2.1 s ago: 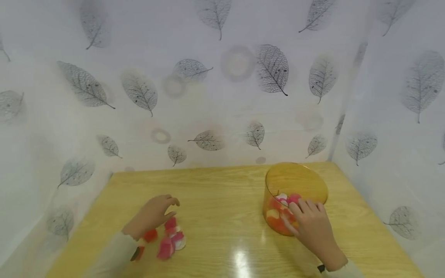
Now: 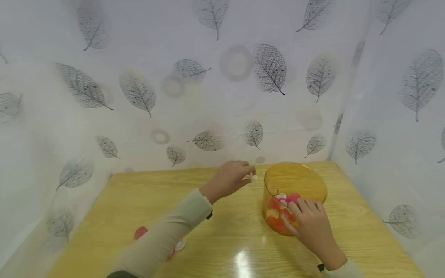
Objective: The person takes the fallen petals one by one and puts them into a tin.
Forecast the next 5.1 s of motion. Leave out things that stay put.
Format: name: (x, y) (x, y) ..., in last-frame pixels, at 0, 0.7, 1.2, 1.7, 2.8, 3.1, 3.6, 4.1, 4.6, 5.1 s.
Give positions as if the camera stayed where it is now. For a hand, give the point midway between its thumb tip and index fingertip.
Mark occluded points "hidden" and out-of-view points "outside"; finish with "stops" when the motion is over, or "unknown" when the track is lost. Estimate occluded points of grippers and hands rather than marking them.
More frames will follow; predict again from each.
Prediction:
white petal: (254, 178) (284, 184) (283, 196) hidden hidden hidden hidden hidden hidden hidden
pink petal: (170, 223) (170, 223) (170, 223) (170, 223) (170, 223) (170, 223) (168, 223) (168, 223) (169, 213) (226, 177)
left hand: (253, 180) (283, 184) (284, 185) (276, 180) (169, 222) (171, 223) (170, 223) (170, 225) (172, 213) (229, 179)

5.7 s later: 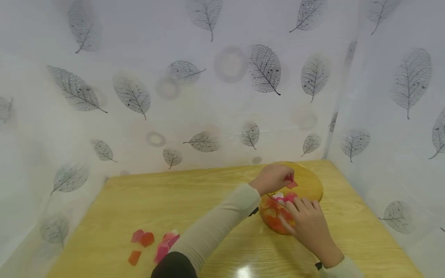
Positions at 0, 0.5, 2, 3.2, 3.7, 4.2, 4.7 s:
light pink petal: (169, 237) (169, 237) (169, 237) (168, 231) (195, 196) (272, 181) (282, 184)
left hand: (293, 184) (294, 189) (171, 234) (172, 228) (201, 198) (277, 183) (289, 188)

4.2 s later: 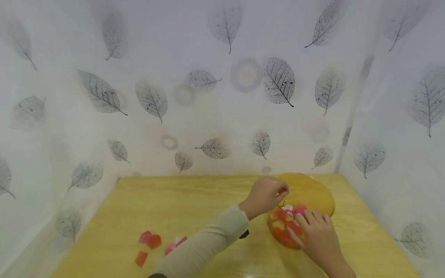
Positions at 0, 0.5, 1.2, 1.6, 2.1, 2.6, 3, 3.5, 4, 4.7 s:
light pink petal: (283, 191) (293, 194) hidden hidden hidden hidden hidden hidden hidden hidden
left hand: (288, 193) (299, 199) (300, 187) (263, 216) (195, 248) (182, 252) (180, 248) (184, 244) stops

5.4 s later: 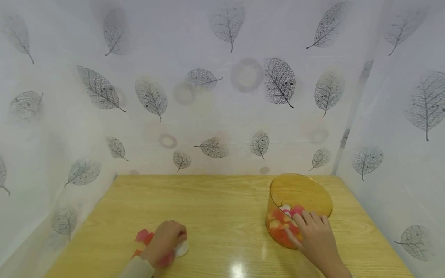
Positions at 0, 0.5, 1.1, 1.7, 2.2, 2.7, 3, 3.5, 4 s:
magenta petal: (183, 236) (183, 226) (222, 184) (285, 184) (294, 198) hidden hidden hidden hidden
left hand: (186, 240) (187, 227) (228, 186) (288, 187) (301, 191) (298, 189) (293, 185) (245, 182) (172, 203)

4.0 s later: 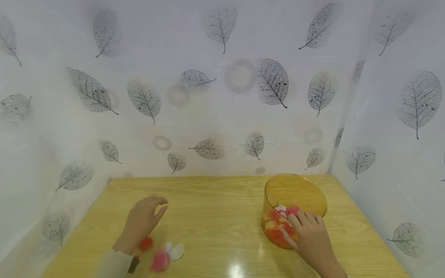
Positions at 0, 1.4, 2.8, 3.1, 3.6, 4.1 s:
deep pink petal: hidden (134, 236) (197, 183) (234, 178) (273, 179) (293, 189)
left hand: (167, 206) (136, 237) (200, 186) (236, 180) (276, 182) (296, 192)

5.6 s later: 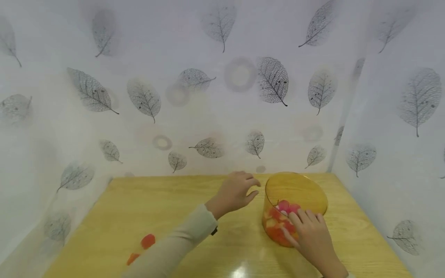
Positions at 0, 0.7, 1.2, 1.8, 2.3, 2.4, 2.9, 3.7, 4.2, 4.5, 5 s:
red petal: (148, 241) (148, 241) (149, 240) (149, 238) (156, 222) (165, 214) (242, 188) (295, 194) hidden hidden hidden
left hand: (259, 191) (154, 222) (150, 243) (150, 242) (159, 226) (168, 218) (245, 192) (298, 197) (301, 194) (300, 189) (245, 206)

